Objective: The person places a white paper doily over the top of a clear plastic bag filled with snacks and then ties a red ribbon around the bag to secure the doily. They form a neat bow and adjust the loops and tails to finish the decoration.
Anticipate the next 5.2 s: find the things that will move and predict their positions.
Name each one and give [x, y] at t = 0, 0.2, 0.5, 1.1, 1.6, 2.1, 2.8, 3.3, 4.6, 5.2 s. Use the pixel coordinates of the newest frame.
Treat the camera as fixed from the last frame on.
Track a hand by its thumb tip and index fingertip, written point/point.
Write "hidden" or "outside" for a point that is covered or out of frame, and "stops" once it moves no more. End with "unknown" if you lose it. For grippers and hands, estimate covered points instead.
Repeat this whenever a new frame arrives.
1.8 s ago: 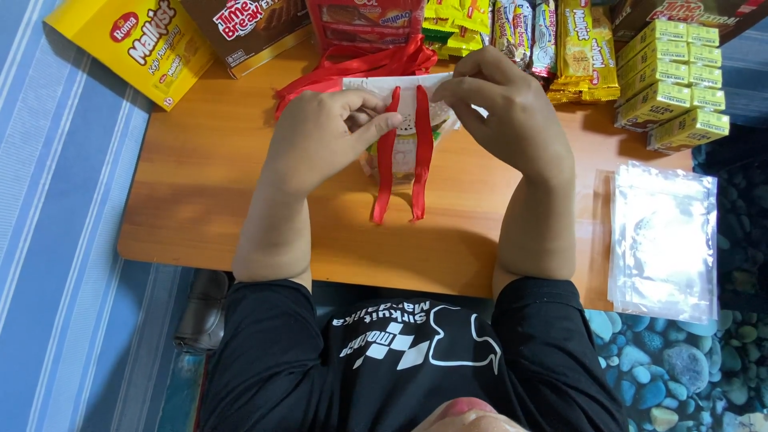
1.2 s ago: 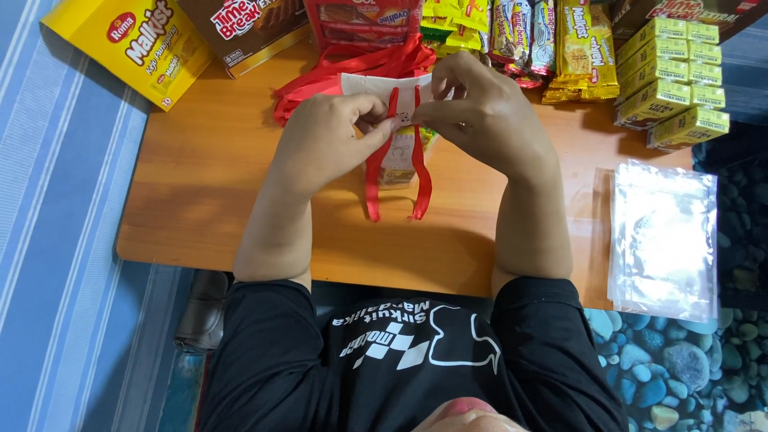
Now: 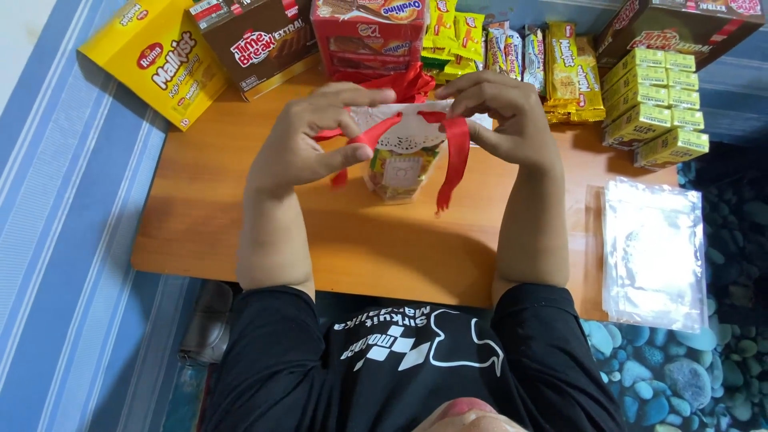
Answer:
red satin ribbon: [414, 118] [419, 118] [419, 117] [420, 118] [424, 124] [422, 129] [411, 139] [413, 132] [403, 117] [405, 113]
left hand: [375, 152]/[362, 152] [368, 138]/[385, 163] [386, 160]/[405, 158] [385, 138]/[390, 144] [398, 150]/[401, 146] [401, 146]/[400, 140] [408, 147]/[397, 139] [407, 132]/[413, 107] [335, 110]/[347, 110] [307, 120]/[322, 121]
right hand: [452, 117]/[448, 115] [459, 120]/[455, 109] [451, 128]/[443, 132] [456, 138]/[446, 135] [457, 148]/[447, 138] [444, 173]/[443, 168] [425, 136]/[431, 133] [432, 125]/[430, 122] [473, 115]/[469, 108] [531, 105]/[515, 114]

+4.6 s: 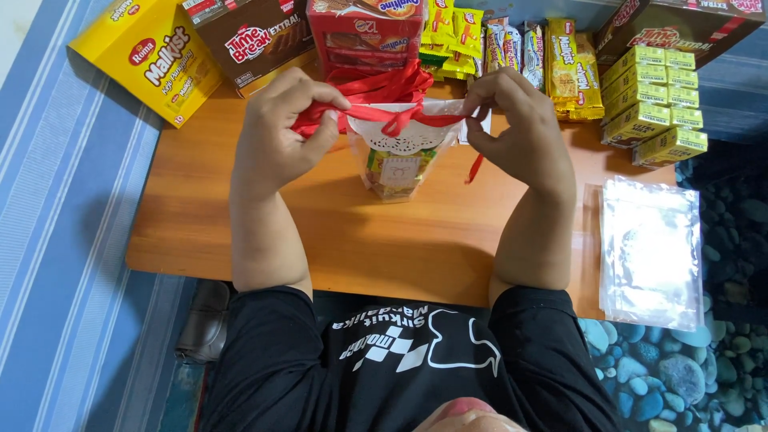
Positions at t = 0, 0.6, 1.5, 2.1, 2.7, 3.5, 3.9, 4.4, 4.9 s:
red satin ribbon: [402, 118] [403, 112] [403, 115] [403, 113] [406, 116] [406, 121] [407, 111] [411, 102] [406, 97]
left hand: [332, 111]/[345, 110] [304, 120]/[319, 121] [327, 168]/[312, 148] [397, 143]/[375, 127] [370, 132]/[363, 124] [372, 136]/[361, 135] [388, 106]/[399, 105] [400, 113]/[393, 105] [392, 98]/[383, 93]
right hand: [473, 115]/[469, 108] [531, 105]/[515, 114] [522, 129]/[502, 122] [417, 136]/[439, 127] [449, 118]/[446, 113] [448, 126]/[444, 126] [451, 97]/[425, 95] [440, 96]/[427, 93] [424, 104]/[420, 101]

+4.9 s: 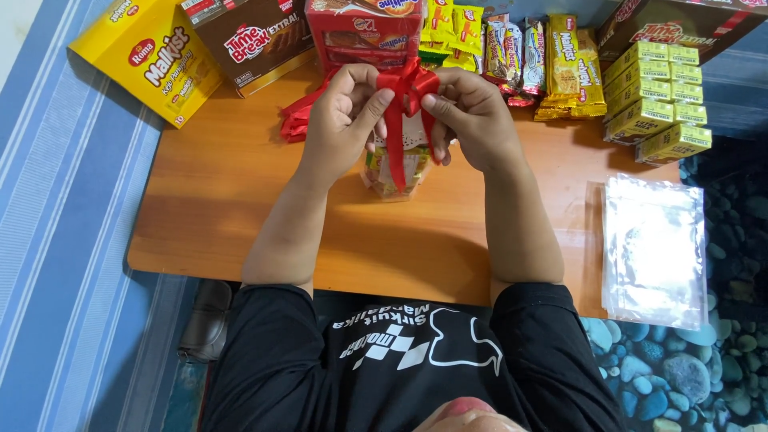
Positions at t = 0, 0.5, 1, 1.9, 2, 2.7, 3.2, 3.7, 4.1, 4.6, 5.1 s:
red satin ribbon: [406, 94] [406, 96] [403, 104] [403, 116] [404, 113] [394, 114] [396, 114] [401, 117] [401, 116] [403, 110] [405, 106]
left hand: [391, 95]/[382, 90] [395, 101]/[396, 71] [395, 112]/[402, 90] [400, 119]/[410, 101] [392, 122]/[417, 98] [390, 111]/[397, 105] [397, 109]/[402, 107] [396, 124]/[406, 114] [400, 120]/[401, 111] [393, 109]/[399, 109] [399, 113]/[398, 113]
right hand: [424, 101]/[419, 98] [428, 105]/[410, 99] [423, 115]/[399, 109] [414, 113]/[417, 99] [419, 106]/[424, 97] [412, 120]/[421, 118] [412, 121]/[407, 117] [417, 101]/[401, 85] [415, 99]/[405, 95] [420, 103]/[410, 101] [427, 93]/[427, 93]

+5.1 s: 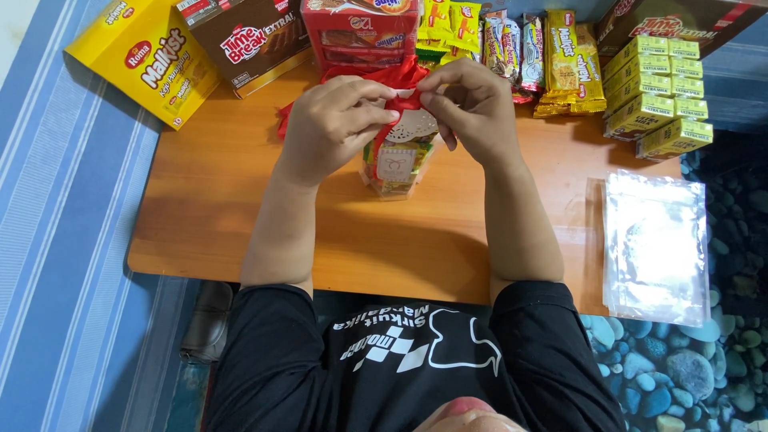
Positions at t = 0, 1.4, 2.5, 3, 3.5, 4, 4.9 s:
left hand: [395, 112]/[394, 113] [370, 145]/[372, 114] [385, 152]/[390, 153] [377, 125]/[366, 114] [381, 142]/[368, 125] [364, 111]/[364, 111] [379, 118]/[377, 97]
right hand: [423, 92]/[423, 92] [451, 86]/[445, 96] [454, 88]/[445, 97] [453, 92]/[445, 99] [451, 94]/[429, 95] [440, 93]/[434, 89] [422, 113]/[417, 89]

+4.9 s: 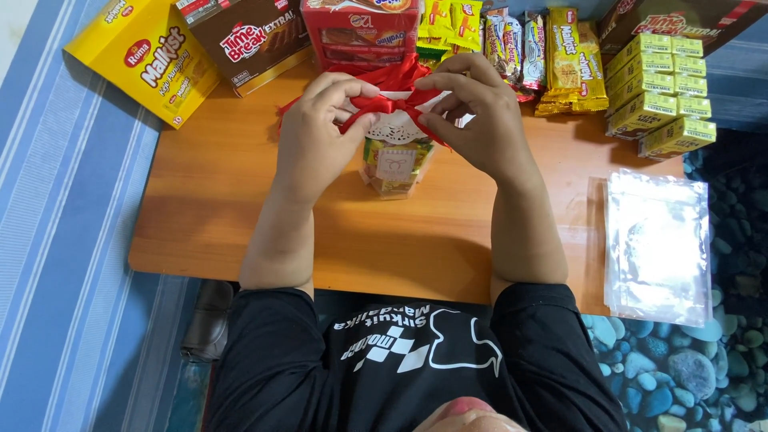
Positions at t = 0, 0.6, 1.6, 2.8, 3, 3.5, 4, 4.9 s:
left hand: [378, 117]/[376, 96] [377, 133]/[382, 94] [383, 98]/[360, 100] [387, 102]/[389, 91] [386, 99]/[382, 89] [371, 119]/[374, 97] [380, 111]/[365, 75] [364, 103]/[357, 93]
right hand: [421, 112]/[417, 89] [421, 123]/[412, 83] [421, 125]/[420, 115] [415, 123]/[408, 86] [431, 92]/[424, 91] [436, 93]/[435, 74] [431, 104]/[450, 63] [436, 126]/[411, 107]

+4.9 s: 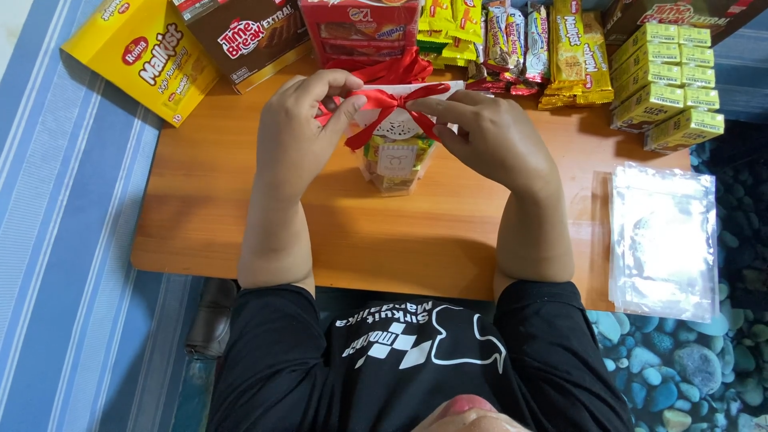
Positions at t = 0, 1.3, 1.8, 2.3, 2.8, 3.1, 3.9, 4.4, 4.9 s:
left hand: [363, 98]/[356, 89] [374, 92]/[362, 68] [372, 132]/[360, 134] [364, 138]/[356, 142] [393, 125]/[359, 121] [376, 100]/[362, 101] [366, 100]/[383, 96] [385, 115]/[384, 100] [379, 99]/[376, 96]
right hand: [437, 121]/[411, 102] [439, 153]/[410, 105] [444, 148]/[408, 108] [443, 146]/[404, 110] [425, 153]/[416, 108] [418, 112]/[437, 87] [421, 114]/[409, 106] [416, 119]/[400, 93] [409, 118]/[409, 87]

